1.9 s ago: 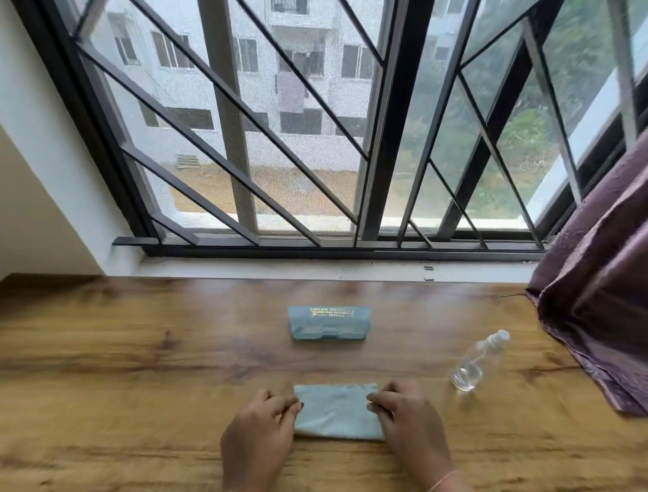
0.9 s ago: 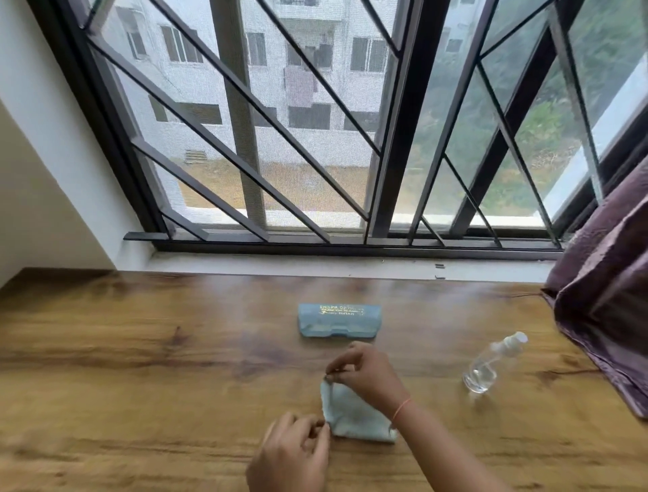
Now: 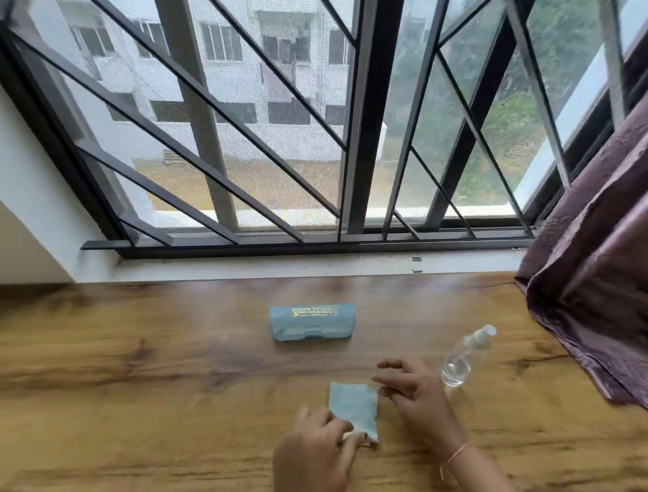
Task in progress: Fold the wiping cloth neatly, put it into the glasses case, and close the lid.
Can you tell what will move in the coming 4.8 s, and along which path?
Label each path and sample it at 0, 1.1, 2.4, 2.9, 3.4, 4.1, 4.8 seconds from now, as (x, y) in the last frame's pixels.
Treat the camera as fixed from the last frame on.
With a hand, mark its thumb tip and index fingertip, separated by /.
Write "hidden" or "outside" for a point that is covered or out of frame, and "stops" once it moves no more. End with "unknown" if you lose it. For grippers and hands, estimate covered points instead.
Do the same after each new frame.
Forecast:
light blue wiping cloth: (354, 409) (339, 423) (315, 373) (315, 373) (315, 373) (315, 373) (308, 375)
left hand: (366, 439)/(350, 438) (309, 414)/(311, 418) (281, 341)/(259, 306) (283, 338)/(265, 294) (280, 334)/(269, 283) (282, 330)/(270, 280) (282, 329)/(266, 279)
right hand: (379, 393)/(367, 378) (360, 411)/(359, 404) (339, 335)/(340, 302) (340, 309)/(337, 296) (337, 283)/(333, 288) (314, 359)/(312, 354) (305, 353)/(305, 349)

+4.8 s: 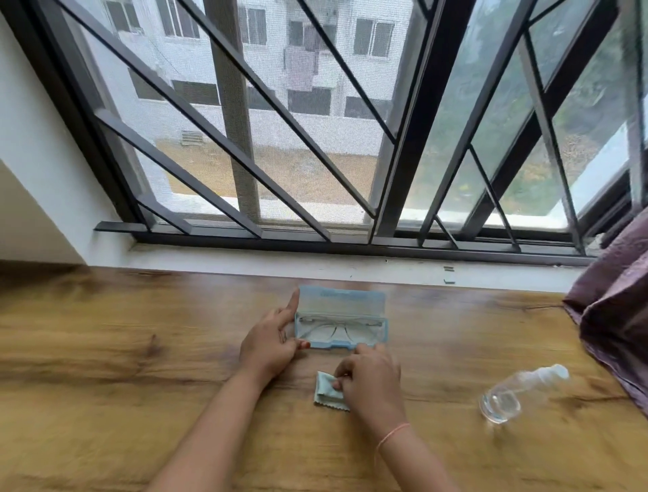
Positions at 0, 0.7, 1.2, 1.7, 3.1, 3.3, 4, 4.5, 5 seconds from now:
light blue wiping cloth: (332, 392) (333, 317) (340, 315) (340, 315) hidden hidden hidden hidden hidden
blue glasses case: (341, 323) (326, 322) (329, 323) (337, 324) (342, 331) (342, 331) (281, 340) (245, 351) (245, 353)
left hand: (305, 336)/(291, 281) (306, 336)/(294, 282) (309, 336)/(294, 282) (307, 344)/(287, 283) (308, 344)/(299, 312) (309, 344)/(299, 314) (259, 384)/(242, 359) (259, 402)/(217, 392) (258, 408)/(206, 398)
right hand: (330, 367)/(329, 361) (341, 313)/(338, 313) (352, 300)/(342, 294) (371, 307)/(360, 295) (370, 351)/(385, 317) (370, 351)/(385, 318) (323, 328)/(312, 296) (285, 326)/(258, 302) (278, 333)/(258, 293)

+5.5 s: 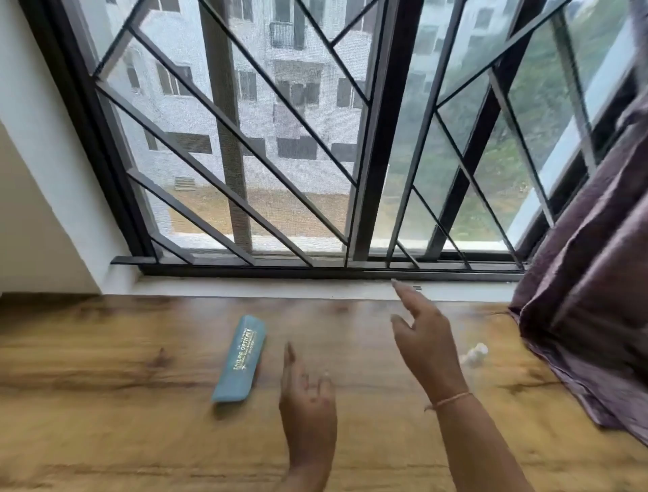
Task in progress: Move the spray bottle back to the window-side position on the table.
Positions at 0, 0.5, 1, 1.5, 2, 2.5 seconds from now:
clear spray bottle: (468, 361) (468, 361) (467, 374) (414, 352) (292, 295) (273, 291)
left hand: (323, 374)/(289, 337) (459, 394)/(445, 345) (482, 407)/(458, 358) (407, 383)/(409, 337) (281, 317)/(286, 281) (264, 313)/(267, 277)
right hand: (398, 317)/(389, 279) (472, 385)/(490, 351) (461, 388)/(474, 369) (408, 362)/(416, 351) (288, 302)/(288, 301) (274, 298)/(273, 300)

